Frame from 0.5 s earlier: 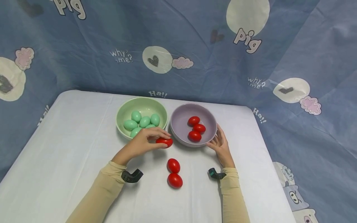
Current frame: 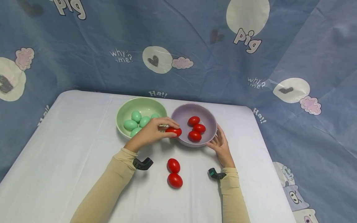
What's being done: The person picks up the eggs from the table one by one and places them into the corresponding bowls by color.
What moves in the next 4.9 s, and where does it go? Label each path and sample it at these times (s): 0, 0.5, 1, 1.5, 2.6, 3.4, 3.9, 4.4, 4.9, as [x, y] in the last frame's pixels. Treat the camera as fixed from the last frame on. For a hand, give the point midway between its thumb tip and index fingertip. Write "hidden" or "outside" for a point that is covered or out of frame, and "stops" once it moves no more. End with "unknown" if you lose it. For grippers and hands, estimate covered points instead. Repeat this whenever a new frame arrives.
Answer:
red egg: [174, 132] [181, 125] [185, 119] [190, 116] [193, 117] [190, 119] stops
left hand: [173, 132] [181, 124] [184, 118] [189, 115] [192, 116] [191, 116] [189, 115] [188, 117] [185, 120]

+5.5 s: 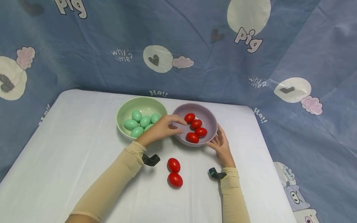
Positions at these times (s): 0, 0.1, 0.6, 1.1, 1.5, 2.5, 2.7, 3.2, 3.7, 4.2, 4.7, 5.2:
red egg: [174, 165] [174, 165] [174, 165] [174, 165] [174, 165] [174, 166] [174, 165] [175, 159] [176, 150] [178, 139] [181, 131] [186, 127]
left hand: [180, 128] [179, 129] [171, 144] [170, 159] [172, 163] [174, 165] [173, 164] [174, 158] [175, 149] [177, 138] [180, 130] [185, 127]

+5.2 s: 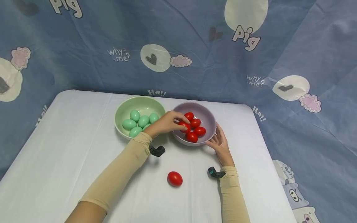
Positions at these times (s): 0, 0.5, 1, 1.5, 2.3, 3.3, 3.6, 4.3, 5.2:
left hand: [183, 126] [187, 127] [187, 128] [191, 126] [192, 126] [183, 145] [179, 155] [174, 177] [174, 184]

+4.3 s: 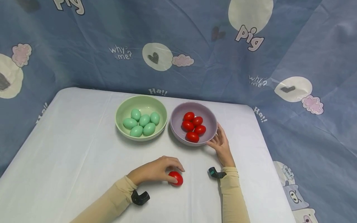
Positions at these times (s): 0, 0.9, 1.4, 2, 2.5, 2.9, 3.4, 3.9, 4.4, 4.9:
red egg: [176, 178] [175, 181] [176, 177] [178, 155] [183, 135] [184, 128] [184, 121] [185, 117] [185, 119] [184, 121]
left hand: [175, 177] [175, 184] [175, 179] [178, 156] [182, 136] [183, 129] [182, 121] [184, 118] stops

